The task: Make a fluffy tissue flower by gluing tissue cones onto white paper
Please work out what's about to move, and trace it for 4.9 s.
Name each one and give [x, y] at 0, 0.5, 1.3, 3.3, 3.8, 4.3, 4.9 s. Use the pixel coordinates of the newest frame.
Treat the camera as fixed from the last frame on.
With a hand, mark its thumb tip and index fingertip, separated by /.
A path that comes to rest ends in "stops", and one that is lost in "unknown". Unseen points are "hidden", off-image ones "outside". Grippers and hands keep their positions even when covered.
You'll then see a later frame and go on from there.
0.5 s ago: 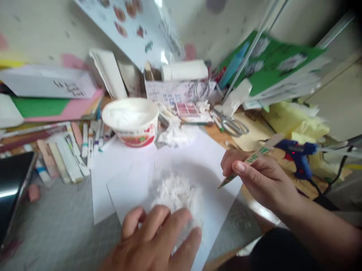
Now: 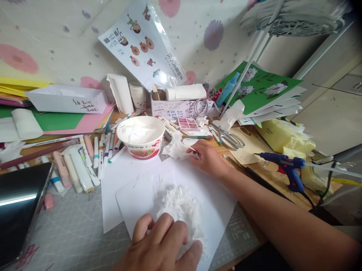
wooden craft stick with green print: [192, 151] [198, 145] [214, 227] [225, 174] [231, 260] [236, 183] [206, 213]
small white tissue piece: [182, 151] [185, 152] [195, 224] hidden hidden hidden hidden
small white tissue piece: hidden hidden hidden [210, 185] [197, 228] [192, 243] [193, 248]
right hand: [192, 159]/[187, 155] [189, 154]/[190, 157] [206, 229]/[202, 236] [217, 184]/[220, 187] [215, 232]/[211, 238] [223, 197]/[207, 210] [190, 241]/[192, 254]

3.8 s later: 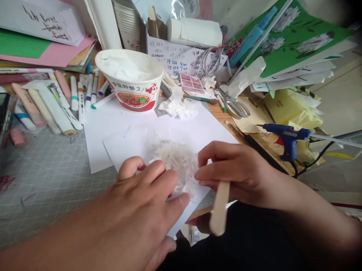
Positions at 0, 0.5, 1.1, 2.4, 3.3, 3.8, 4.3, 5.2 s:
wooden craft stick with green print: [221, 202] [267, 116] [207, 160] [233, 151] [200, 157] [212, 193] [282, 133] [228, 136]
small white tissue piece: [190, 175] [185, 185] [184, 190] hidden hidden hidden hidden hidden
left hand: [180, 237]/[184, 208] [179, 240]/[180, 211] [181, 235]/[184, 213] [157, 187]/[179, 187] [157, 214]/[189, 202] [168, 214]/[187, 206] [166, 206]/[199, 199] [152, 194]/[194, 191]
right hand: [207, 180]/[202, 185] [231, 140]/[206, 157] [181, 184]/[182, 195] [214, 163]/[201, 177] [208, 159]/[206, 160] [204, 173]/[199, 181] [260, 142]/[226, 151] [224, 141]/[227, 146]

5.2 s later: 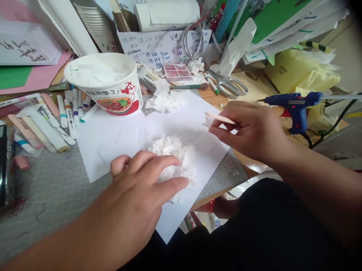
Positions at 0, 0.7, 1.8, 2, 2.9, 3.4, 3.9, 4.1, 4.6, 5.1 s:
wooden craft stick with green print: [225, 120] [244, 114] [223, 135] [213, 122] [227, 130] stops
blue hot glue gun: [294, 105] [294, 105] [294, 105] [294, 105] outside [224, 169] [225, 175] [232, 178] [223, 176] [217, 176]
small white tissue piece: [210, 120] [203, 135] stops
left hand: [146, 194]/[189, 184] [146, 157]/[157, 152] [178, 187]/[176, 148] [180, 177]/[179, 146] [161, 189]/[173, 177] [146, 194]/[155, 196] [149, 193]/[165, 187] [153, 195]/[165, 187] [152, 196]/[165, 187] [153, 197]/[161, 192]
right hand: [214, 128]/[218, 132] [247, 121]/[237, 130] [260, 159]/[246, 147] [233, 136]/[231, 126] [305, 112]/[310, 111] [219, 177]/[230, 178] [216, 181]/[230, 181] [216, 182]/[222, 182] [214, 173]/[225, 180] [208, 169]/[225, 174]

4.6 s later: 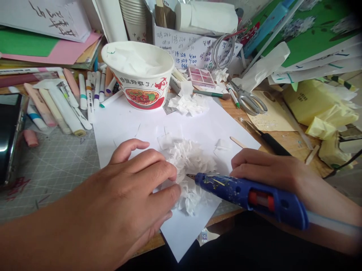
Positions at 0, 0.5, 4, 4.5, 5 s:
blue hot glue gun: [252, 196] [246, 194] [255, 200] [251, 178] [249, 173]
left hand: [174, 203]/[187, 195] [173, 204]/[182, 199] [172, 207]/[172, 201] [170, 202]/[185, 198] [169, 203]/[185, 199]
right hand: [240, 190]/[251, 200] [236, 185]/[252, 193] [240, 190]/[261, 197] [249, 182]/[264, 191] [246, 181]/[258, 189]

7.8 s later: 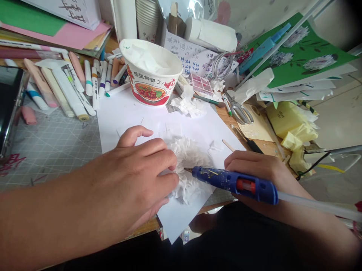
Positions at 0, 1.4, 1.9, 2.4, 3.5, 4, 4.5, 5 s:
wooden craft stick with green print: [228, 145] [228, 145] [229, 148] [238, 153] [273, 141] [260, 137] [266, 139] [227, 145]
blue hot glue gun: [238, 183] [287, 143] [286, 148] stops
small white tissue piece: [215, 147] [215, 147] [215, 147] hidden hidden [217, 140] [243, 153] [208, 148]
left hand: [169, 188]/[175, 188] [160, 156]/[176, 162] [161, 143]/[165, 148] [215, 156]/[214, 146] [216, 144]/[215, 136] [225, 142]/[218, 139] [244, 158]/[223, 153] [188, 165]/[216, 151]
right hand: [231, 181]/[239, 188] [275, 142]/[273, 144] [246, 163]/[240, 157] [256, 166]/[244, 159] [310, 130]/[258, 138] [282, 129]/[251, 122] [277, 136]/[251, 133] [205, 147]/[209, 134]

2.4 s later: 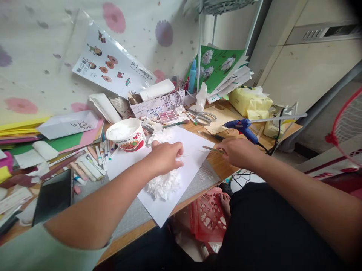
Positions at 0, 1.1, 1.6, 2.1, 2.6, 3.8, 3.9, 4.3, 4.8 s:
wooden craft stick with green print: [215, 150] [220, 132] [212, 134] [196, 139] [186, 153] [188, 143] [188, 145] [194, 138] [180, 152]
small white tissue piece: hidden hidden [184, 151] [167, 159] [163, 163] [167, 167] [166, 167] [164, 166] [161, 170]
left hand: [183, 163]/[180, 157] [187, 154]/[187, 148] [188, 150]/[185, 150] [166, 162]/[161, 164] [158, 178]/[165, 163] [160, 168]/[162, 174] [160, 168]/[162, 174] [151, 163]/[154, 168] [156, 172]/[159, 176]
right hand: [226, 154]/[218, 153] [212, 123]/[204, 137] [201, 130]/[194, 130] [168, 147]/[170, 147] [161, 164]/[161, 155] [162, 157]/[169, 163] [161, 159]/[167, 165] [162, 149]/[168, 154] [161, 164]/[162, 168]

